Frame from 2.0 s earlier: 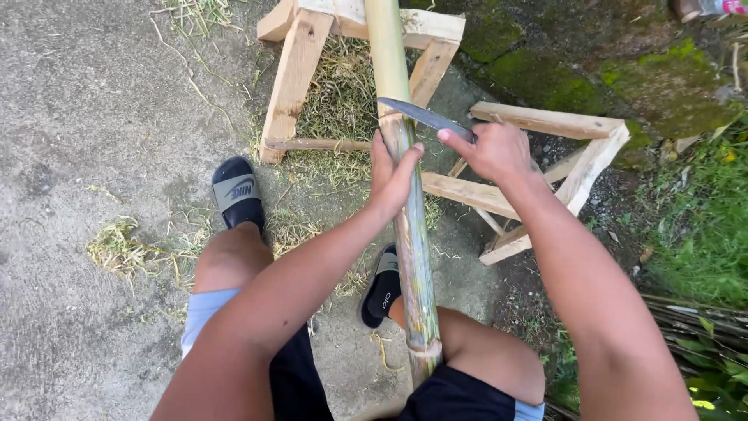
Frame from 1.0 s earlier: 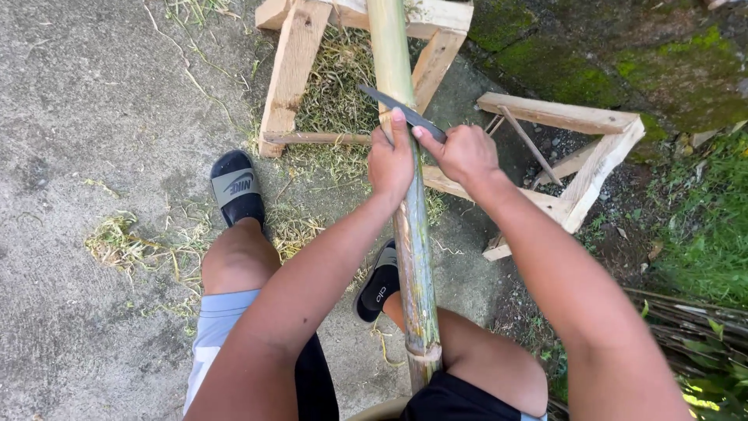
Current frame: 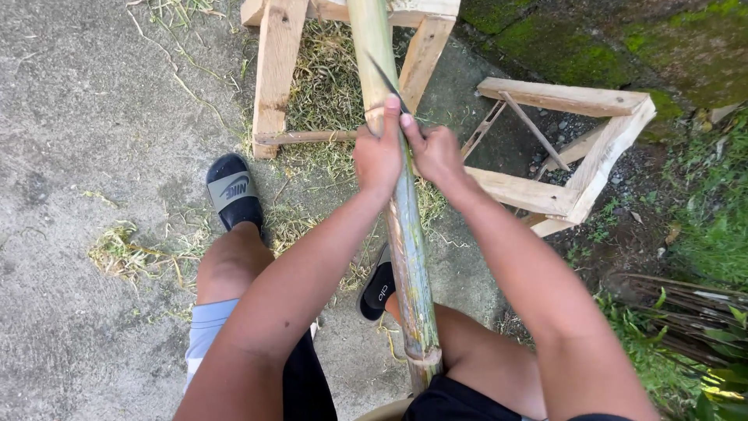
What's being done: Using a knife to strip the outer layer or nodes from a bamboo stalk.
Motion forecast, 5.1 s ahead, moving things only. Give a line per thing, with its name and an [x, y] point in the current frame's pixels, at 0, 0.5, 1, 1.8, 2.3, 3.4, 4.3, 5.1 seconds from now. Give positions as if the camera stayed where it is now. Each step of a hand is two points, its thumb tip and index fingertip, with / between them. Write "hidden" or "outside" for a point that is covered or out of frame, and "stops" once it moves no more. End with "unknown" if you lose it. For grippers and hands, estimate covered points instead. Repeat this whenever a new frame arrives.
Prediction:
dark steel knife: [402, 105] [415, 114] [403, 109] [418, 115] [407, 119] [423, 117] [435, 117] [414, 116]
left hand: [391, 104]/[382, 131] [383, 110]/[375, 120] [374, 107]/[382, 127] [367, 115]/[382, 116] [363, 100]/[398, 122] [377, 104]/[386, 124] [378, 111]/[386, 115] [378, 88]/[393, 125]
right hand: [400, 124]/[421, 151] [409, 125]/[444, 136] [413, 125]/[425, 165] [407, 132]/[461, 142] [401, 128]/[440, 151] [418, 129]/[457, 145] [422, 131]/[473, 141] [407, 127]/[440, 157]

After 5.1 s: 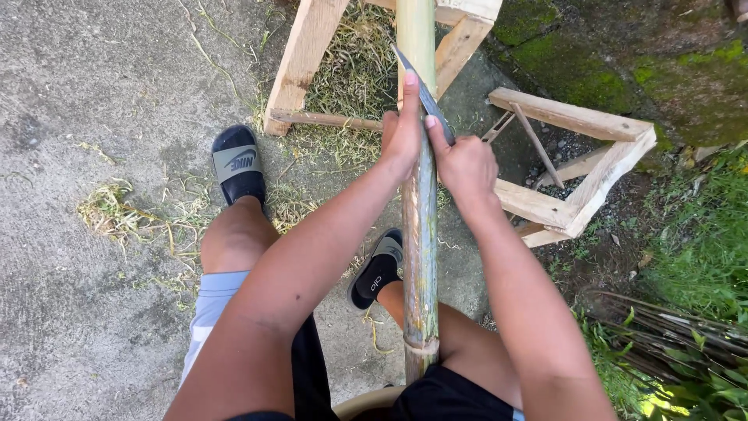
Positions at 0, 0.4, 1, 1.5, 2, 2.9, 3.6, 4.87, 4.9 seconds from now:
dark steel knife: [436, 113] [462, 116] [424, 88] [445, 112] [435, 110] [449, 117] stops
left hand: [407, 81]/[410, 120] [400, 102]/[410, 113] [391, 83]/[430, 108] [398, 99]/[407, 113] [402, 98]/[418, 113] [409, 102]/[408, 117] [412, 107]/[401, 105] [411, 104]/[399, 111] [411, 102]/[400, 112]
right hand: [430, 123]/[454, 157] [442, 128]/[498, 144] [412, 96]/[448, 125] [427, 125]/[477, 137] [426, 119]/[464, 144] [443, 128]/[480, 146] [448, 121]/[485, 126] [442, 128]/[486, 140] [440, 129]/[480, 144]

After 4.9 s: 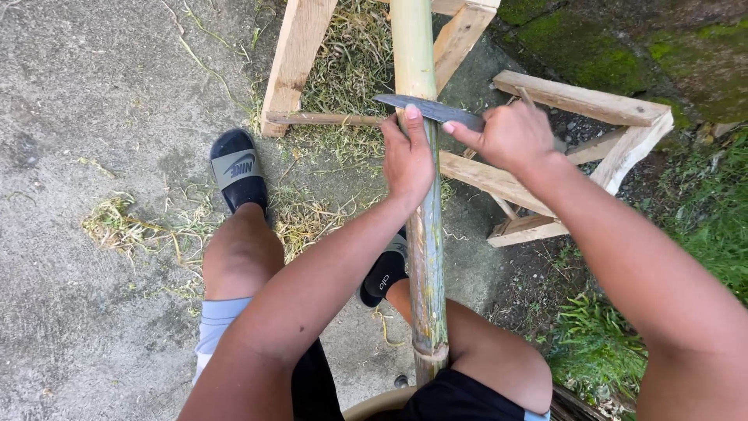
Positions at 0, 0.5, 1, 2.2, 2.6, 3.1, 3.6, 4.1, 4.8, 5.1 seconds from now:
dark steel knife: [458, 116] [450, 122] [473, 104] [430, 121] [454, 125] [461, 118] [468, 113] [435, 117] [418, 113] [423, 121]
long bamboo stalk: [425, 199] [423, 199] [423, 195] [418, 205] [418, 202] [420, 195] [420, 197] [415, 197] [409, 196] [407, 193]
left hand: [411, 108]/[399, 114] [408, 111]/[399, 111] [412, 110]/[398, 114] [408, 104]/[398, 120] [407, 111]/[395, 116] [411, 110]/[392, 111] [412, 108]/[391, 110] [402, 95]/[394, 112] [407, 93]/[385, 116] [398, 95]/[385, 110]
right hand: [443, 133]/[488, 146] [445, 132]/[480, 156] [454, 121]/[510, 117] [432, 137]/[457, 172] [446, 138]/[490, 153] [454, 134]/[498, 140] [453, 128]/[503, 139] [434, 130]/[464, 159] [420, 127]/[434, 163] [419, 132]/[440, 158]

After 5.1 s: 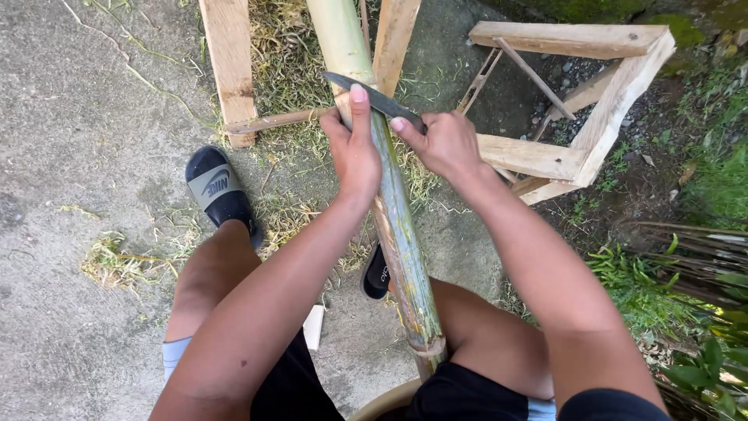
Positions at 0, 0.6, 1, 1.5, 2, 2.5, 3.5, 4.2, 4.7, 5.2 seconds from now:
dark steel knife: [395, 110] [375, 97] [391, 101] [379, 103] [385, 99] [381, 107] [387, 91] [415, 99] [410, 96] [404, 102]
left hand: [353, 94]/[352, 107] [349, 83]/[342, 108] [344, 92]/[343, 106] [348, 87]/[340, 103] [356, 87]/[337, 106] [353, 90]/[342, 107] [343, 101]/[350, 102] [373, 105]/[352, 97] [371, 98]/[351, 107] [364, 100]/[351, 105]
right hand: [391, 124]/[424, 146] [382, 112]/[394, 150] [389, 118]/[424, 133] [378, 115]/[404, 141] [380, 115]/[412, 126] [382, 120]/[405, 144] [405, 120]/[419, 156] [409, 116]/[456, 117] [399, 114]/[448, 119] [399, 116]/[439, 130]

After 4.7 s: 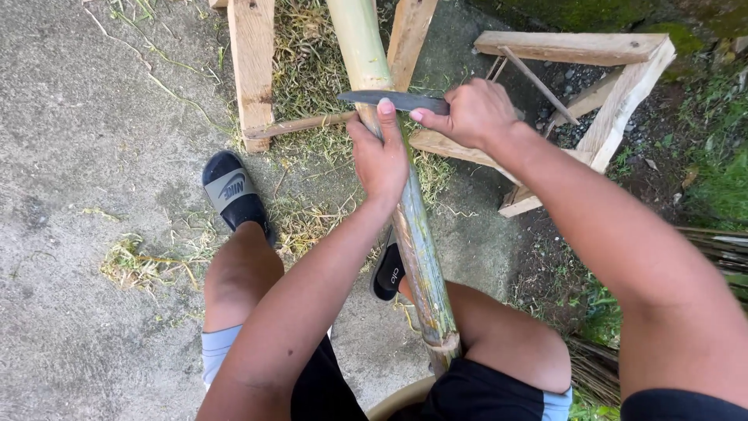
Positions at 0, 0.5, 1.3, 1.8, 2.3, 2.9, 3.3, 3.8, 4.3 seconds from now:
dark steel knife: [421, 103] [415, 108] [441, 113] [465, 169] [429, 112] [408, 89] [426, 106] [419, 100] [414, 85]
left hand: [386, 104]/[364, 113] [379, 107]/[364, 112] [367, 98]/[364, 112] [335, 56]/[347, 67] [386, 107]/[351, 99] [401, 89]/[372, 105] [407, 106]/[366, 102] [400, 103]/[372, 102] [406, 89]/[380, 110]
right hand: [411, 120]/[458, 124] [411, 122]/[449, 135] [447, 125]/[434, 170] [464, 209]/[477, 220] [431, 137]/[464, 153] [413, 113]/[432, 146] [422, 119]/[461, 133] [418, 114]/[456, 134] [414, 109]/[441, 136]

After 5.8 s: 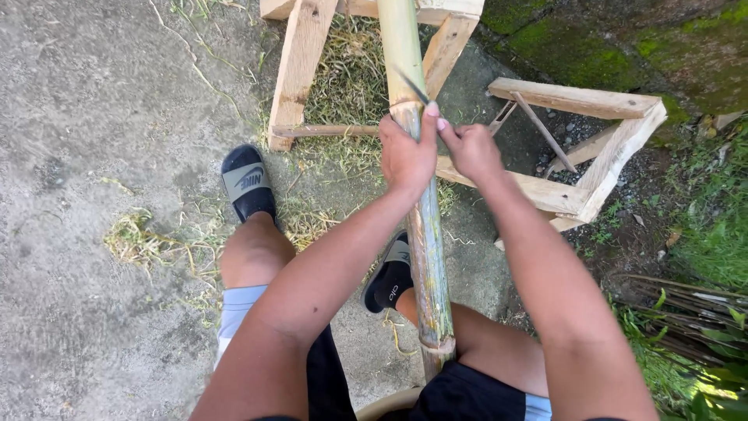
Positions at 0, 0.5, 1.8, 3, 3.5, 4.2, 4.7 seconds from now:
dark steel knife: [425, 101] [440, 112] [428, 89] [459, 108] stops
long bamboo stalk: [424, 201] [424, 193] [432, 190] stops
left hand: [436, 106]/[393, 117] [428, 113]/[388, 113] [417, 98]/[408, 113] [409, 113]/[405, 107] [410, 112]/[407, 112] [408, 108]/[414, 112] [406, 105]/[418, 112]
right hand: [434, 124]/[449, 152] [442, 126]/[474, 148] [437, 108]/[473, 143] [445, 124]/[507, 128] [445, 124]/[508, 132] [440, 121]/[506, 128] [435, 124]/[502, 128]

